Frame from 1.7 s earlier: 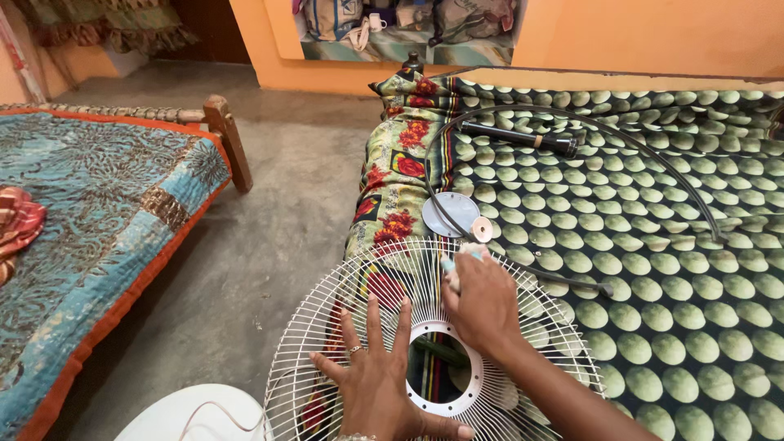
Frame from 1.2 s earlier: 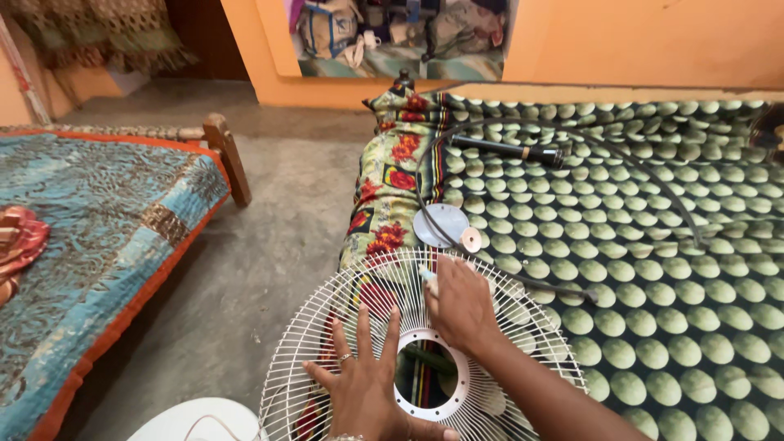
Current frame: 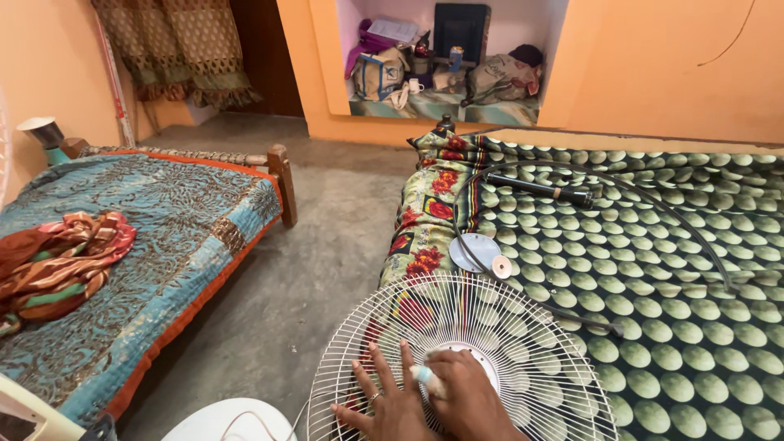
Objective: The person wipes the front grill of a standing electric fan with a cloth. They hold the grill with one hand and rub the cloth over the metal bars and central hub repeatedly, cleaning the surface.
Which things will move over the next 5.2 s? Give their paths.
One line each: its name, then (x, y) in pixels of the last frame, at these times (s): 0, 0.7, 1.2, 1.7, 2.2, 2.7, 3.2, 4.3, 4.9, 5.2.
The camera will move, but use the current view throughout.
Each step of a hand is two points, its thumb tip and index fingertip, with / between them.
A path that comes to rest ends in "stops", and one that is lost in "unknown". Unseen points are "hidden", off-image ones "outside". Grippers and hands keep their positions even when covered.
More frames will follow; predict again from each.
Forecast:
white wire fan grill: (462, 374) (455, 375) (460, 378) (459, 378) (461, 374) (459, 377) (460, 376) (460, 391) (459, 385) (456, 384)
pale patterned cleaning cloth: (425, 376) (475, 410) (469, 366) (475, 389) (425, 393) (442, 392) (425, 367) (428, 391) (479, 325) (445, 307)
left hand: (444, 404)/(403, 324) (475, 440)/(396, 345) outside/(397, 344) outside/(395, 342) (446, 407)/(402, 325) outside/(397, 342) outside/(397, 341) (464, 429)/(405, 326) outside/(397, 343) outside/(380, 344)
right hand: (431, 386)/(422, 366) (480, 413)/(462, 400) (468, 367)/(470, 359) (495, 395)/(490, 379) (429, 400)/(437, 397) (438, 398)/(451, 398) (430, 376)/(431, 365) (434, 403)/(441, 398) (461, 348)/(487, 305) (432, 327)/(431, 311)

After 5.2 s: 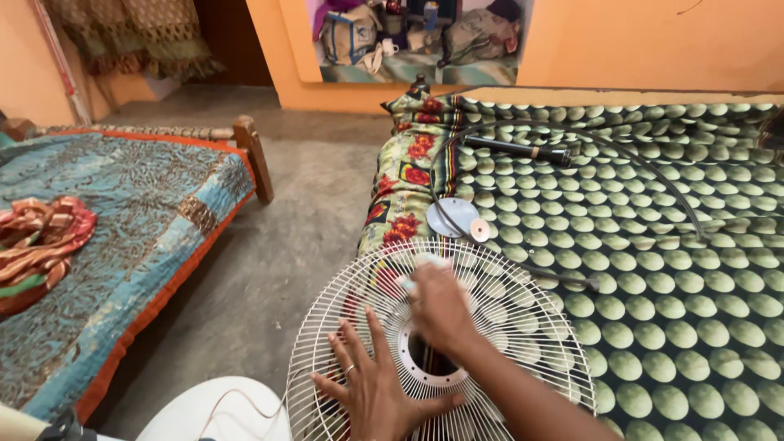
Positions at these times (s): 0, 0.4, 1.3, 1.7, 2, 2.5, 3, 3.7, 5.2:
pale patterned cleaning cloth: (424, 272) (340, 347) (340, 322) (318, 333) (321, 325) (314, 314) (307, 318) (307, 335) (297, 372)
left hand: (464, 401)/(358, 313) (341, 400)/(296, 328) (368, 321)/(356, 292) (343, 342)/(323, 315) (334, 317)/(323, 299) (316, 301)/(311, 283) (315, 316)/(312, 314) (331, 341)/(310, 320) (290, 383)/(288, 386)
right hand: (411, 292)/(410, 277) (327, 391)/(322, 317) (465, 302)/(478, 265) (467, 301)/(480, 266) (469, 303)/(483, 266) (470, 304)/(485, 267) (472, 304)/(486, 267) (469, 303)/(483, 265) (466, 296)/(481, 259)

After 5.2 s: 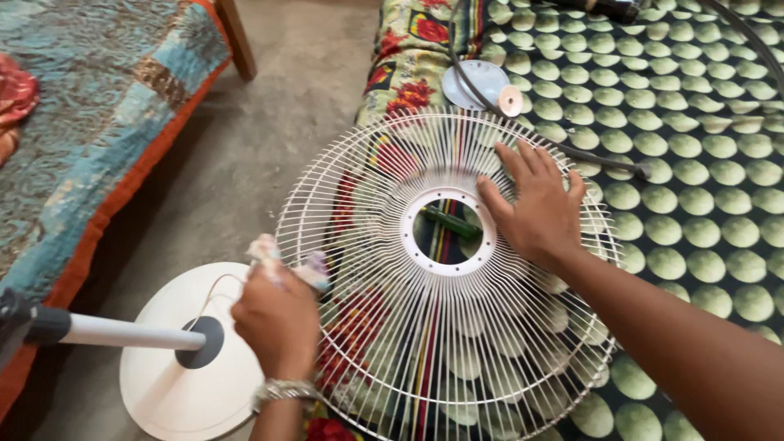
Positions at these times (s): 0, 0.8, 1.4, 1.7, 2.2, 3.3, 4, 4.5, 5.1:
white wire fan grill: (447, 251) (446, 248) (449, 243) (449, 232) (450, 211) (435, 198) outside outside outside
pale patterned cleaning cloth: (289, 263) (293, 285) (293, 292) (291, 266) (332, 78) (432, 153) outside outside outside
left hand: (282, 274)/(281, 277) (279, 293)/(274, 293) (275, 292)/(277, 296) (261, 246)/(257, 249) outside/(364, 35) (303, 199)/(309, 226) outside outside outside
right hand: (481, 185)/(502, 144) (483, 185)/(500, 147) (485, 190)/(503, 150) (485, 190)/(501, 148) (337, 38)/(321, 57) (425, 164)/(437, 118) outside outside outside

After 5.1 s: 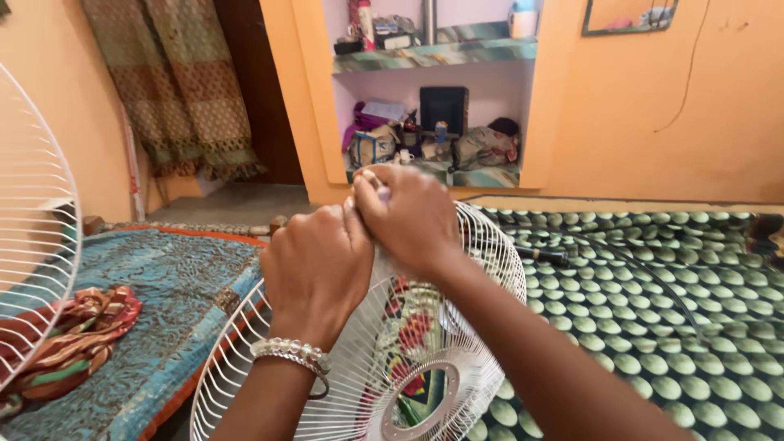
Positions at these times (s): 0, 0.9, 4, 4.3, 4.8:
white wire fan grill: (368, 337) (341, 323) (343, 381) (337, 382) (327, 383)
pale patterned cleaning cloth: (375, 190) (349, 223) (400, 241) (397, 277) (403, 205)
left hand: (353, 202)/(342, 236) (324, 201)/(324, 242) (370, 218)/(329, 241) (358, 211)/(323, 227) (354, 219)/(318, 237)
right hand: (362, 182)/(362, 184) (355, 207)/(360, 198) (407, 185)/(418, 174) (391, 291)/(412, 241) (386, 161)/(389, 169)

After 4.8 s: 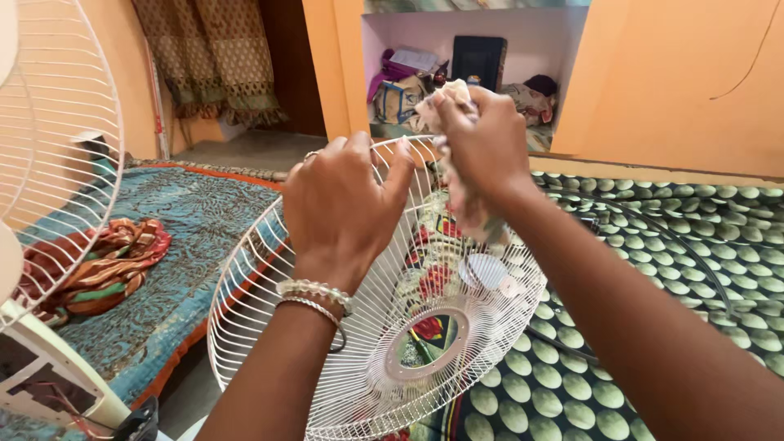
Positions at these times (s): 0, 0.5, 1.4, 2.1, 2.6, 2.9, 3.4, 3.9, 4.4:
white wire fan grill: (377, 294) (382, 293) (375, 279) (379, 265) (395, 260) (429, 254) (424, 263) stops
pale patterned cleaning cloth: (451, 141) (460, 167) (470, 174) (473, 171) (509, 186) (416, 165) (419, 157) (422, 133) (447, 162)
left hand: (404, 144)/(363, 165) (401, 144)/(366, 166) (387, 144)/(358, 171) (379, 150)/(356, 177) (350, 155)/(325, 225) (380, 147)/(376, 196) (406, 131)/(397, 174) (399, 131)/(393, 173) (407, 137)/(405, 177)
right hand: (440, 88)/(438, 101) (464, 172)/(474, 121) (472, 135)/(471, 145) (476, 164)/(473, 157) (488, 142)/(484, 164) (416, 125)/(421, 130) (435, 209)/(436, 150) (429, 139)/(433, 108) (451, 127)/(448, 115)

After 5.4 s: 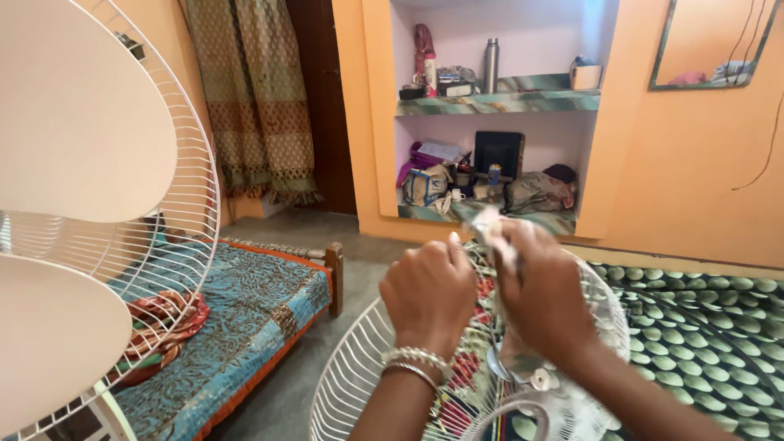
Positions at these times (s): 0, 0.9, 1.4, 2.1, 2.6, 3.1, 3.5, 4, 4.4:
white wire fan grill: (470, 365) (458, 363) (461, 371) (460, 364) (458, 362) (458, 356) (467, 350) (498, 327) (479, 324)
pale patterned cleaning cloth: (495, 245) (494, 235) (518, 261) (528, 275) (515, 252) (541, 255) (553, 276) (448, 238) (486, 278)
left hand: (453, 236)/(448, 271) (435, 235)/(429, 265) (452, 242)/(440, 269) (453, 238)/(443, 270) (442, 239)/(435, 281) (449, 238)/(437, 274) (430, 253)/(425, 295) (432, 248)/(431, 290) (432, 235)/(433, 276)
right hand: (499, 249)/(500, 230) (495, 281)/(498, 245) (516, 224)/(514, 247) (534, 279)/(542, 244) (522, 240)/(524, 242) (548, 235)/(545, 239) (534, 237)/(530, 248) (453, 233)/(454, 207) (491, 316)/(492, 272)

